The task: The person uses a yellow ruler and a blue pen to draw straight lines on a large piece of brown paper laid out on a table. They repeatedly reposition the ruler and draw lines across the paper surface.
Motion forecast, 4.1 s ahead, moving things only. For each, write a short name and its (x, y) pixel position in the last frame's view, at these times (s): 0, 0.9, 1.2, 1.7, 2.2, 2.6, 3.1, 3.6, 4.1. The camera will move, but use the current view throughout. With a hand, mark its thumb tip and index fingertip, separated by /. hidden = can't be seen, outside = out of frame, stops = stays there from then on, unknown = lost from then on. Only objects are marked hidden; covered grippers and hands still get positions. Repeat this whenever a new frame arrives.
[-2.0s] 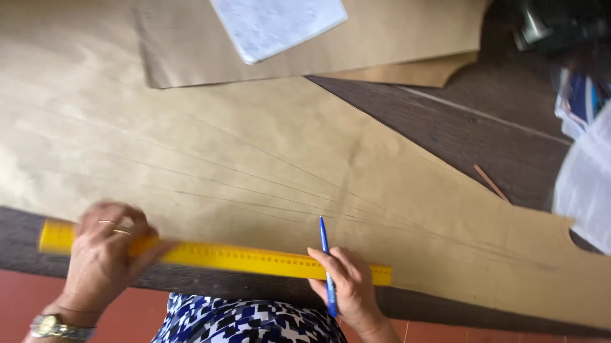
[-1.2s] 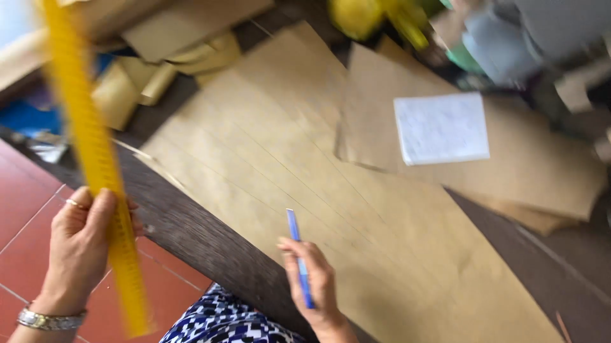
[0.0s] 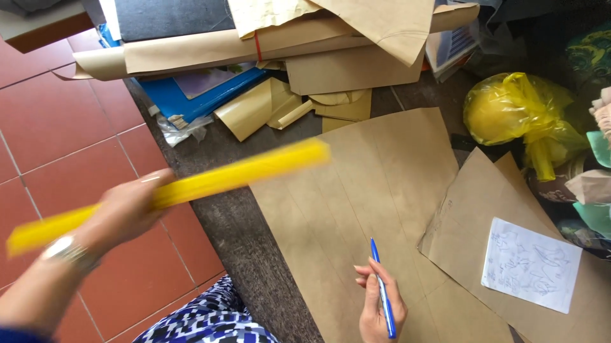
long yellow ruler: (170, 195) (175, 209) (174, 210) (174, 209) (178, 208) (178, 207) (184, 206) stops
blue pen: (383, 288) (357, 165) (353, 157) (347, 154) (349, 156) (349, 154) (348, 155) stops
left hand: (169, 207)/(175, 181) (193, 203)/(208, 182) (187, 202)/(206, 183) (186, 202)/(206, 183) (186, 202)/(207, 184) (185, 200)/(207, 184) (183, 205)/(201, 185) stops
right hand: (373, 279)/(370, 263) (337, 159)/(339, 150) (331, 151)/(332, 147) (327, 148)/(324, 144) (329, 150)/(325, 146) (329, 148)/(325, 145) (329, 149)/(325, 146) (321, 151)/(317, 146) (324, 152)/(318, 149)

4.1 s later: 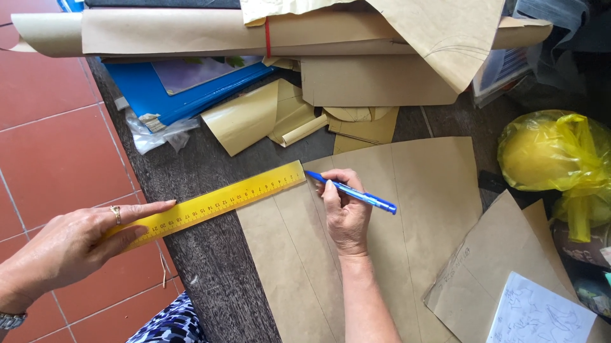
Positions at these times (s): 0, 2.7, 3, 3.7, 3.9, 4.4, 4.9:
long yellow ruler: (148, 225) (303, 274) (324, 276) (352, 300) (352, 299) (351, 297) (348, 291)
blue pen: (350, 191) outside outside outside stops
right hand: (328, 183)/(321, 177) outside outside outside outside outside outside

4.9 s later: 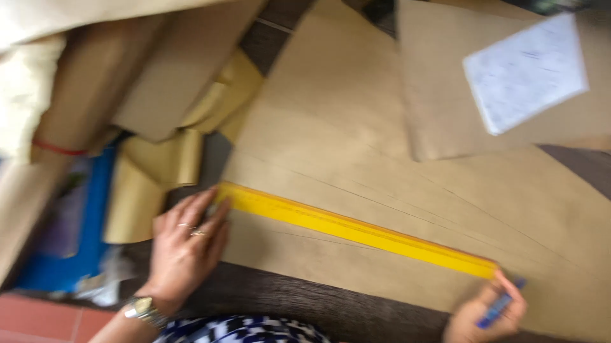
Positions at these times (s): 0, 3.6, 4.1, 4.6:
long yellow ruler: (355, 230) (316, 221) (316, 219) (323, 220)

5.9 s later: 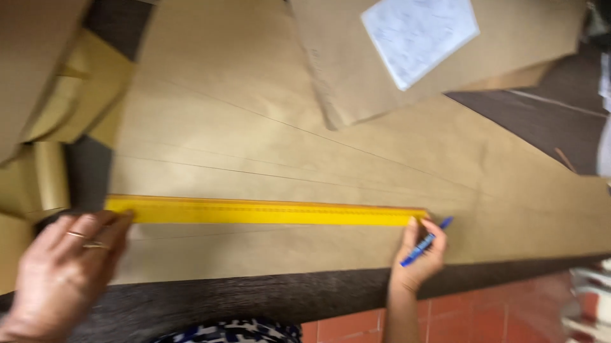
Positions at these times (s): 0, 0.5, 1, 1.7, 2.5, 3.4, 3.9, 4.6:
long yellow ruler: (269, 212) (263, 212) (274, 212) (296, 209) (295, 206) (274, 212) stops
blue pen: (426, 242) (427, 242) (429, 243) (163, 266) (161, 264) (356, 266) (415, 261) (243, 278)
left hand: (126, 232)/(130, 212) (157, 189)/(183, 187) (200, 187)/(262, 223) (201, 167)/(245, 214) (198, 182)/(255, 213) (197, 186)/(261, 223) (194, 168)/(266, 224) (194, 196)/(253, 226)
right hand: (415, 222)/(424, 224) (416, 222)/(425, 224) (416, 223)/(426, 223) (141, 259)/(119, 245) (140, 247)/(120, 238) (340, 250)/(334, 241) (399, 247)/(396, 236) (241, 257)/(236, 246)

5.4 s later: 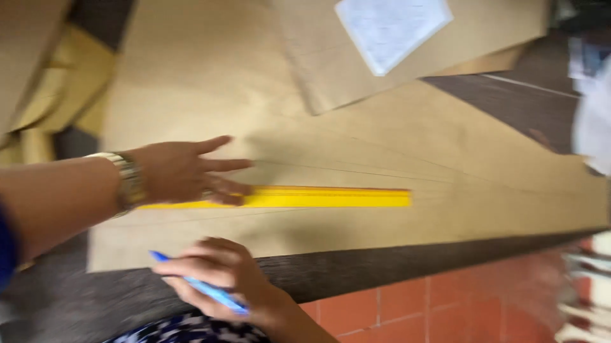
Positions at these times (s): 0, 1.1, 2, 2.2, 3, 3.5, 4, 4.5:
long yellow ruler: (256, 197) (291, 300) (364, 277) (363, 273) (330, 226) (411, 229) (339, 265) (274, 250)
blue pen: (200, 283) (398, 292) (457, 263) (453, 250) (440, 234) (548, 195) (477, 226) (444, 248)
left hand: (199, 193)/(240, 205) (275, 284)/(247, 298) (350, 265)/(330, 281) (348, 263)/(332, 277) (378, 254)/(352, 232) (385, 255)/(377, 255) (244, 324)/(235, 335) (119, 277)/(107, 266)
right hand: (166, 275)/(158, 268) (373, 305)/(373, 272) (441, 269)/(441, 250) (438, 257)/(439, 240) (414, 242)/(426, 219) (560, 174)/(546, 160) (458, 207)/(475, 206) (429, 232)/(443, 228)

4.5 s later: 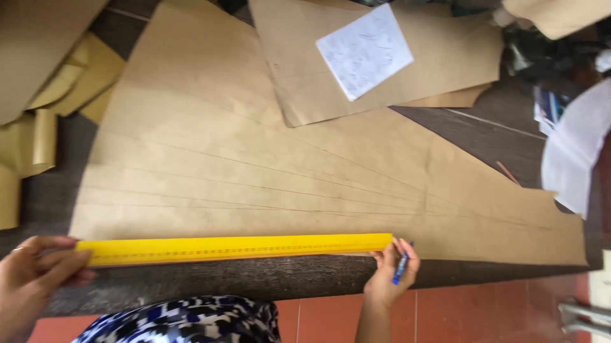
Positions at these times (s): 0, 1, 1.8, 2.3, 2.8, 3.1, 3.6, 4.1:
long yellow ruler: (236, 248) (245, 249) (220, 255) (213, 256) (209, 259) (214, 268) (135, 275) (128, 284)
blue pen: (403, 263) (396, 259) (390, 261) (391, 263) (389, 262) (387, 255) (343, 235) (340, 240)
left hand: (84, 257)/(75, 246) (73, 250)/(72, 254) (65, 261)/(55, 255) unknown
right hand: (390, 247)/(403, 243) (386, 241)/(391, 240) (383, 244)/(385, 241) (385, 247)/(386, 244) (382, 247)/(384, 243) (377, 239)/(379, 235) (328, 220)/(333, 215) (325, 225)/(329, 221)

